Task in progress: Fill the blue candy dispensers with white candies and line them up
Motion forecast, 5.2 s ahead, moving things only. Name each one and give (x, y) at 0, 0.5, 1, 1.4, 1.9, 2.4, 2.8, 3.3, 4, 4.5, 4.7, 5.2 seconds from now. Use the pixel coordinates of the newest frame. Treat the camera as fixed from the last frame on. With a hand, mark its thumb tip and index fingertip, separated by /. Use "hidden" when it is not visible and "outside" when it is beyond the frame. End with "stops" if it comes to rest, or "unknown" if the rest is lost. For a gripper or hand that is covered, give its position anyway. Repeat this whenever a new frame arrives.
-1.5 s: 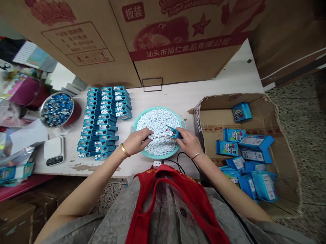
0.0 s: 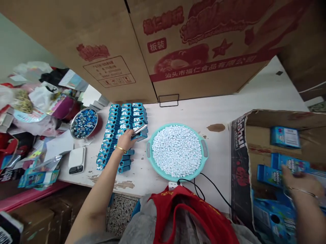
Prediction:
metal scoop: (140, 130) (146, 130) (163, 157) (173, 154) (175, 153) (179, 153) (178, 149) (175, 148) (179, 154) (169, 146) (167, 149) (174, 152)
blue candy dispenser: (270, 176) (238, 165) (227, 164) (250, 164) (211, 156) (190, 155) (196, 155) (195, 155) (193, 156) (192, 155) (198, 152) (202, 151)
left hand: (137, 138)/(135, 135) (145, 137)/(143, 131) (158, 161)/(160, 160) (173, 157)/(175, 152) (170, 156)/(171, 152) (171, 156)/(174, 151) (167, 154)/(168, 151) (173, 152)/(176, 148) (170, 158)/(173, 153) (159, 151)/(161, 150) (161, 152)/(164, 151) (170, 155)/(171, 151)
right hand: (277, 161)/(286, 163) (229, 162)/(242, 162) (225, 163)/(232, 167) (240, 168)/(253, 162) (209, 160)/(212, 150) (194, 159)/(189, 150) (196, 158)/(193, 149) unknown

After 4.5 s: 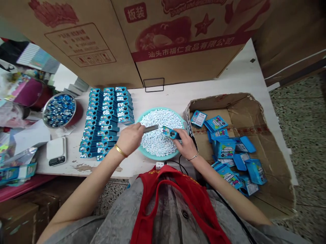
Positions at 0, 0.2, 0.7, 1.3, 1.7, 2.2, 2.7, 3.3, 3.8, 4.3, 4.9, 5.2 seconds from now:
metal scoop: (151, 129) (151, 134) (157, 135) (165, 129) (148, 134) (158, 136) (162, 134) (172, 131) (118, 121) (123, 124) (155, 141) (158, 137)
blue candy dispenser: (171, 133) (176, 130) (179, 128) (171, 135) (178, 131) (180, 129) (169, 133) (170, 136) (121, 126) (125, 126) stops
blue candy dispenser: (199, 119) (199, 119) (199, 119) (199, 119) (199, 119) (199, 119) (199, 119) (199, 119) (196, 119) (189, 125) (179, 134) (168, 135)
left hand: (141, 134)/(144, 133) (145, 137)/(148, 136) (153, 138)/(154, 134) (158, 135)/(163, 132) (142, 136)/(144, 135) (156, 137)/(158, 134) (153, 138)/(157, 134) (163, 141)/(165, 130) (118, 131)/(117, 126) (123, 131)/(121, 125) (154, 146)/(155, 144) (157, 141)/(159, 138)
right hand: (175, 139)/(172, 130) (179, 136)/(179, 128) (180, 135)/(182, 127) (173, 140)/(169, 132) (181, 137)/(179, 129) (180, 135)/(183, 127) (175, 140)/(171, 132) (170, 142)/(170, 133) (193, 122)/(198, 117) unknown

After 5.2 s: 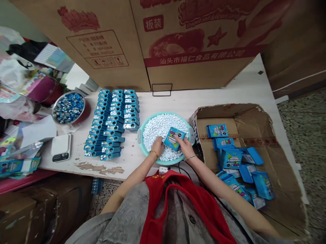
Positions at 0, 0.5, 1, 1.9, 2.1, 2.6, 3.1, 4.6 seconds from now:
metal scoop: (163, 141) (161, 137) (174, 135) (164, 139) (164, 138) (172, 134) (162, 139) (166, 138)
blue candy dispenser: (174, 139) (184, 137) (176, 139) (187, 133) (182, 135) (175, 138) (187, 135) (188, 135)
left hand: (161, 144)/(164, 142) (157, 142)/(158, 136) (162, 138)/(172, 132) (162, 142)/(163, 138) (158, 142)/(160, 137) (165, 139)/(165, 140) (160, 144)/(163, 142) (164, 142)/(166, 139)
right hand: (176, 136)/(175, 135) (184, 143)/(187, 134) (178, 144)/(176, 136) (186, 139)/(190, 131) (185, 140)/(185, 132) (180, 144)/(177, 135) (188, 141)/(190, 132) (188, 140)/(192, 132)

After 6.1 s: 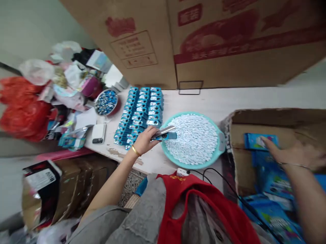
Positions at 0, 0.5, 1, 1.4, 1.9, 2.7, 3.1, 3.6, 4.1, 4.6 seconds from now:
metal scoop: (165, 131) (152, 131) (168, 152) (181, 144) (186, 139) (177, 130) (183, 140) (195, 138) (173, 139) (183, 139)
blue candy dispenser: (166, 136) (150, 128) stops
blue candy dispenser: hidden hidden (236, 147) (212, 156) (202, 142) (210, 140) (215, 140) (199, 141) (210, 139) (214, 137)
left hand: (158, 141)/(157, 135) (148, 139)/(149, 133) (164, 155)/(166, 155) (181, 145)/(183, 142) (180, 143)/(180, 139) (173, 134)/(176, 134) (180, 141)/(181, 138) (185, 140)/(187, 140) (169, 141)/(170, 140) (178, 141)/(182, 138)

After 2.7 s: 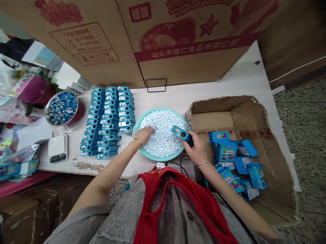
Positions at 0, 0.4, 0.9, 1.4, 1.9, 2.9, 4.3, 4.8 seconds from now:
metal scoop: (153, 129) (159, 137) (167, 134) (150, 139) (159, 137) (150, 134) (167, 139) (140, 137)
blue candy dispenser: (181, 134) (185, 133) (172, 136) (180, 132) (183, 130) (178, 132) (173, 140) (145, 143)
left hand: (150, 134)/(153, 133) (157, 139)/(157, 136) (158, 137)/(161, 137) (147, 141)/(148, 140) (155, 140)/(158, 136) (146, 137)/(147, 136) (157, 143)/(159, 139) (141, 148)/(138, 142)
right hand: (182, 141)/(185, 133) (184, 139)/(188, 132) (174, 142)/(173, 133) (182, 139)/(184, 131) (183, 137)/(187, 129) (181, 139)/(183, 130) (173, 146)/(172, 137) (212, 141)/(230, 131)

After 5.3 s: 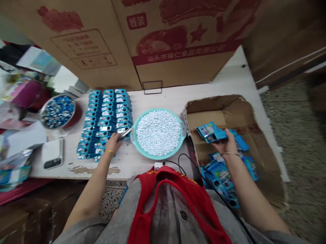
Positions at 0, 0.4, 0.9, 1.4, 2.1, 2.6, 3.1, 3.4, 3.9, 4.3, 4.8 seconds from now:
metal scoop: (126, 133) (142, 147) (159, 138) (160, 139) (162, 133) (146, 137) (157, 136) (161, 134) (160, 129) (160, 134) (157, 134)
blue candy dispenser: (211, 133) (198, 137) (179, 169) (181, 142) (169, 136) (175, 133) (178, 131) (171, 133) (171, 135) (177, 131) (174, 132)
left hand: (123, 141)/(122, 136) (137, 150)/(138, 149) (159, 141)/(160, 138) (159, 139)/(159, 136) (154, 137)/(157, 134) (143, 138)/(144, 137) (155, 139)/(156, 135) (154, 138)/(156, 135) (149, 134)/(151, 133) (159, 138)/(160, 136) (152, 137)/(154, 133)
right hand: (226, 131)/(223, 132) (213, 129)/(195, 129) (185, 174)/(180, 166) (183, 146)/(182, 139) (175, 142)/(172, 134) (179, 139)/(178, 132) (180, 139)/(182, 131) (178, 140)/(174, 132) (176, 140)/(173, 132) (181, 138)/(181, 130) (180, 139)/(178, 131)

